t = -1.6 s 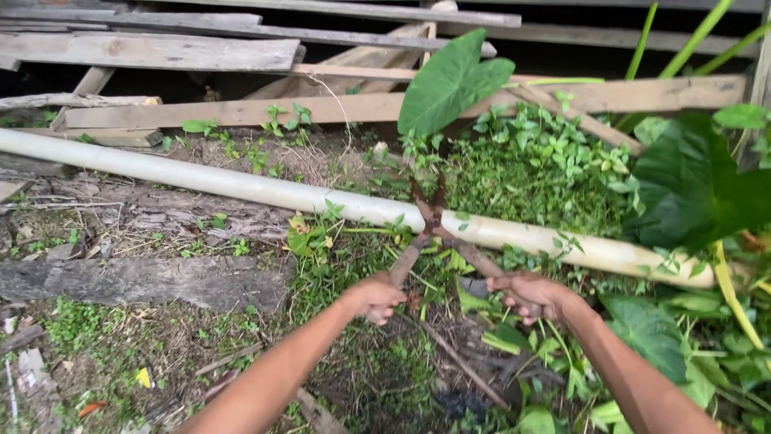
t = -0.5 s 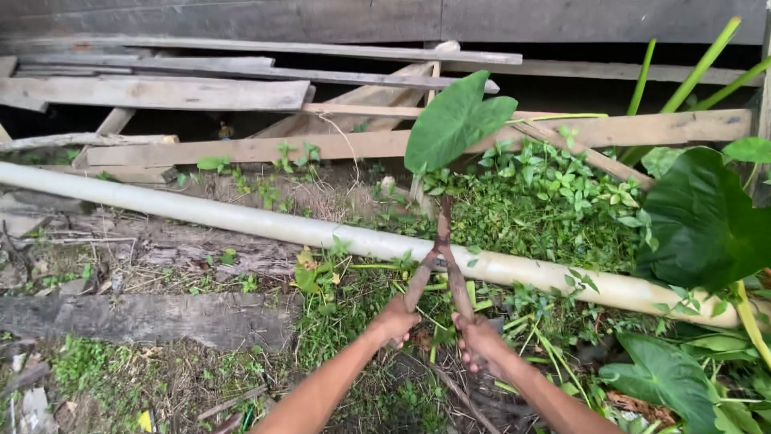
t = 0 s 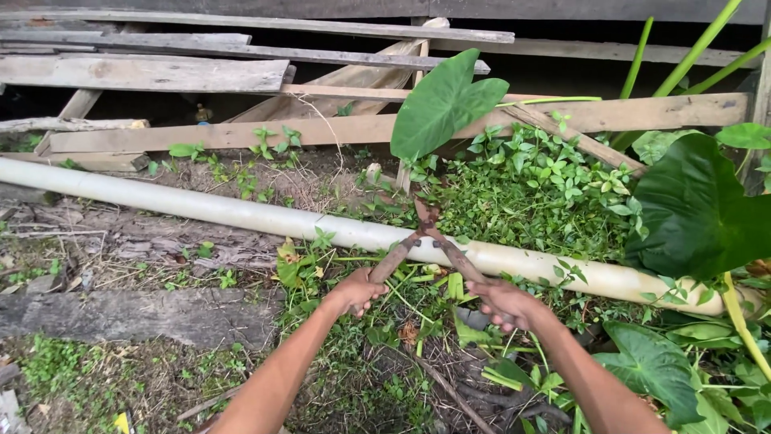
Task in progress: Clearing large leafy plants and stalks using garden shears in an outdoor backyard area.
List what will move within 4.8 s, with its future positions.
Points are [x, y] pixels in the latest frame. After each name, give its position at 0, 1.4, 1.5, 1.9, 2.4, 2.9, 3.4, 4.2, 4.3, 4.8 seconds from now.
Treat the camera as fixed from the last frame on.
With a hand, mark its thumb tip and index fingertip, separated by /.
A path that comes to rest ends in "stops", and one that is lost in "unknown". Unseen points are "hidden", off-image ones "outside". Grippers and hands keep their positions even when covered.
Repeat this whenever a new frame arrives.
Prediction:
rusty garden shears with wooden handles: [428, 229] [475, 225] [478, 221] [491, 241] [496, 215] [483, 218] [507, 242] [504, 240] [504, 251] [572, 259]
left hand: [387, 288]/[380, 279] [447, 290]/[434, 271] [446, 290]/[436, 275] [420, 281]/[419, 269] [464, 286]/[453, 270] [459, 282]/[448, 275] [438, 275]/[435, 260] [435, 291]/[429, 278] [424, 296]/[416, 287] [522, 310]/[511, 304]
right hand: [467, 285]/[467, 291] [484, 290]/[487, 292] [497, 294]/[496, 296] [557, 320]/[554, 321] [510, 287]/[517, 283] [499, 283]/[499, 295] [587, 318]/[579, 324] [573, 312]/[570, 321] [595, 333]/[588, 337] [602, 333]/[598, 344]

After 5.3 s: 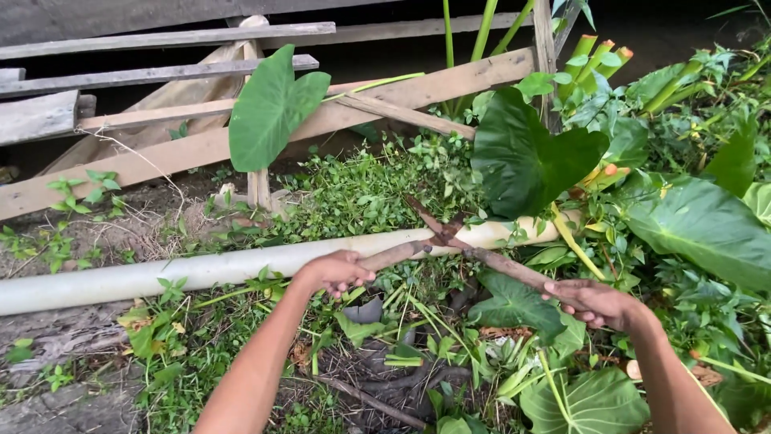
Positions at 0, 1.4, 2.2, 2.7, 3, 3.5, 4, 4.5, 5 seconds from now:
rusty garden shears with wooden handles: [445, 237] [432, 201] [460, 222] [510, 279] [510, 265] [521, 255] [487, 251] [424, 241] [404, 209]
dark green taro leaf with pale underside: [528, 157] [528, 157] [528, 157] [528, 157] [508, 181] [518, 162] [494, 199] [430, 180] [425, 169]
left hand: [376, 279]/[373, 269] [394, 277]/[387, 262] [440, 314]/[430, 301] [397, 307]/[401, 293] [461, 333]/[452, 323] [440, 310]/[436, 296] [439, 324]/[429, 304] [372, 317]/[361, 295] [364, 303]/[351, 284]
right hand: [544, 287]/[542, 297] [493, 274]/[496, 275] [504, 333]/[503, 325] [639, 384]/[658, 376] [533, 358]/[540, 359] [601, 336]/[627, 345] [473, 340]/[489, 340] [471, 326]/[474, 313] [465, 296]/[468, 274]

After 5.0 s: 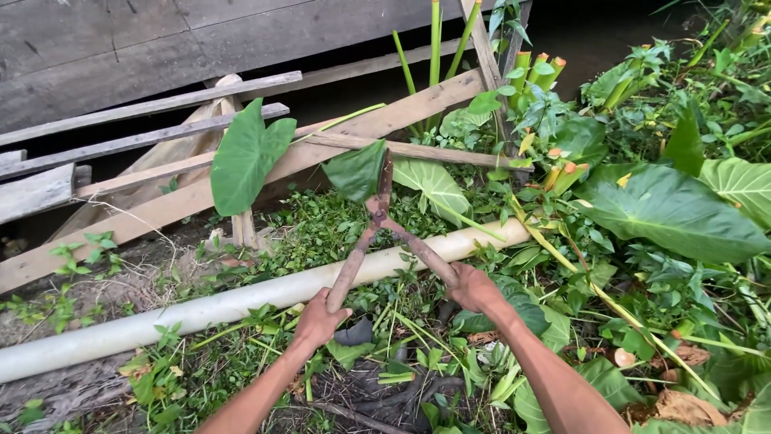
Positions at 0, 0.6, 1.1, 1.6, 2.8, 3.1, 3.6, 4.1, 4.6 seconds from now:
rusty garden shears with wooden handles: [379, 217] [481, 250] [531, 255] [544, 239] [537, 205] [548, 206] [525, 225] [517, 240] [623, 314]
left hand: [351, 310]/[337, 295] [432, 315]/[422, 290] [460, 294]/[454, 280] [480, 275]/[472, 265] [489, 252]/[485, 253] [504, 255]/[496, 256] [495, 287]/[487, 283] [460, 299]/[451, 292] [547, 356]/[537, 346]
right hand: [446, 293]/[448, 271] [539, 322]/[546, 312] [591, 341]/[598, 329] [595, 306]/[610, 300] [564, 263]/[568, 261] [547, 259]/[544, 261] [540, 291]/[546, 295] [570, 318]/[585, 322] [660, 412]/[688, 426]

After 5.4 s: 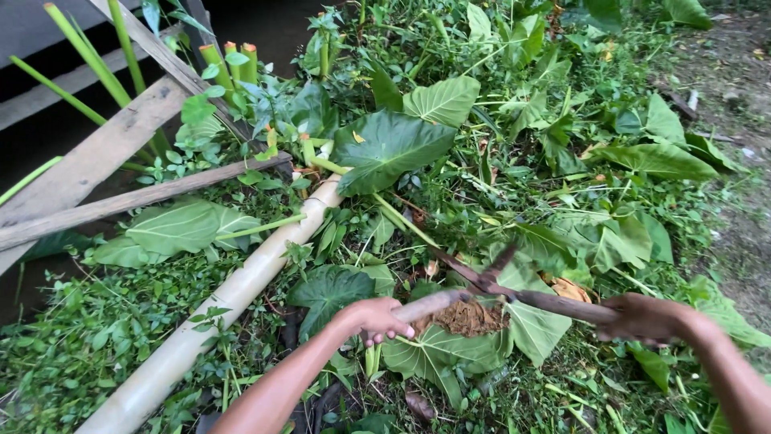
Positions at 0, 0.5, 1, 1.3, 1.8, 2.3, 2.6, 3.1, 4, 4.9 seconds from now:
rusty garden shears with wooden handles: [484, 286] [423, 272] [425, 271] [422, 272] [432, 260] [424, 248] [432, 219] [414, 222] [379, 203] [614, 176]
large glossy blue-green taro leaf: [392, 147] [392, 147] [392, 147] [392, 147] [392, 147] [392, 147] [392, 147] [392, 147] [393, 156] [597, 38]
left hand: [410, 335]/[401, 327] [394, 325]/[380, 309] [394, 343]/[383, 332] [396, 339]/[393, 302] [358, 316]/[355, 306] [338, 308]/[336, 305] [362, 265]/[353, 265] [380, 273]/[368, 262] [375, 254]/[368, 261] [617, 253]/[575, 245]
right hand: [600, 326]/[600, 327] [455, 332]/[465, 322] [488, 347]/[490, 334] [466, 342]/[469, 337] [519, 312]/[516, 304] [514, 289]/[517, 279] [517, 260]/[528, 259] [457, 277]/[469, 271] [410, 253]/[418, 256] [663, 286]/[678, 288]

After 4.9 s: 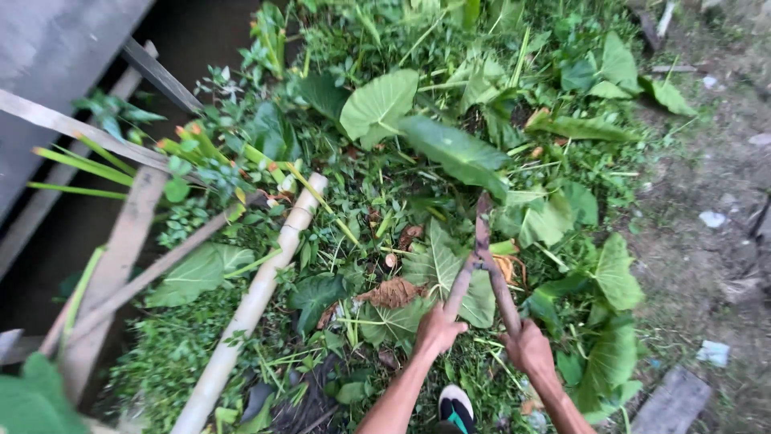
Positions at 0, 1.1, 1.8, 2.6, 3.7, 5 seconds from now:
rusty garden shears with wooden handles: [481, 251] outside outside outside [625, 9] [474, 142]
large glossy blue-green taro leaf: [455, 153] [489, 188] stops
left hand: [461, 326]/[445, 312] outside outside outside [698, 71]/[689, 89] [527, 171]/[523, 176]
right hand: [501, 335]/[518, 330] outside outside outside outside [535, 138]/[525, 137]

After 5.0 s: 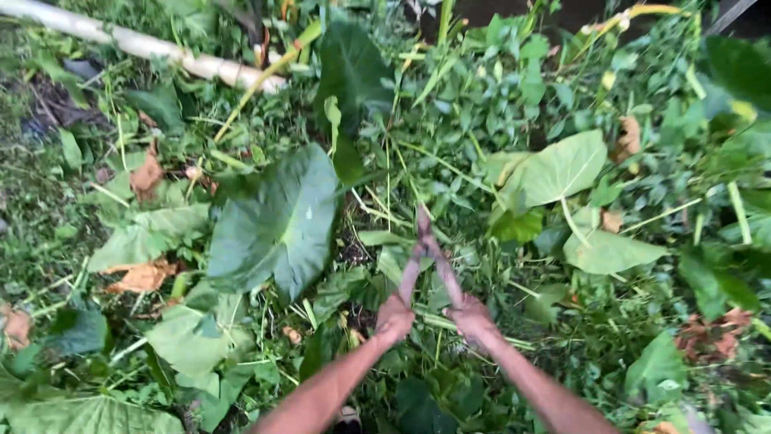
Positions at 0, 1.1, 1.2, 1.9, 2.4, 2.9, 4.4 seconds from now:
rusty garden shears with wooden handles: [425, 237] [434, 272] [430, 263] [431, 249] [411, 223] [405, 208] [408, 179]
left hand: [402, 319]/[398, 317] [339, 293]/[346, 281] [344, 287]/[349, 273] [360, 279]/[364, 263] [360, 263]/[357, 253] [361, 258]/[357, 249] [376, 231]/[372, 224]
right hand: [447, 322]/[455, 312] [529, 345]/[527, 328] [520, 339]/[522, 323] [502, 328]/[505, 314] [470, 285]/[474, 272] [440, 278]/[450, 262] [429, 232]/[437, 232]

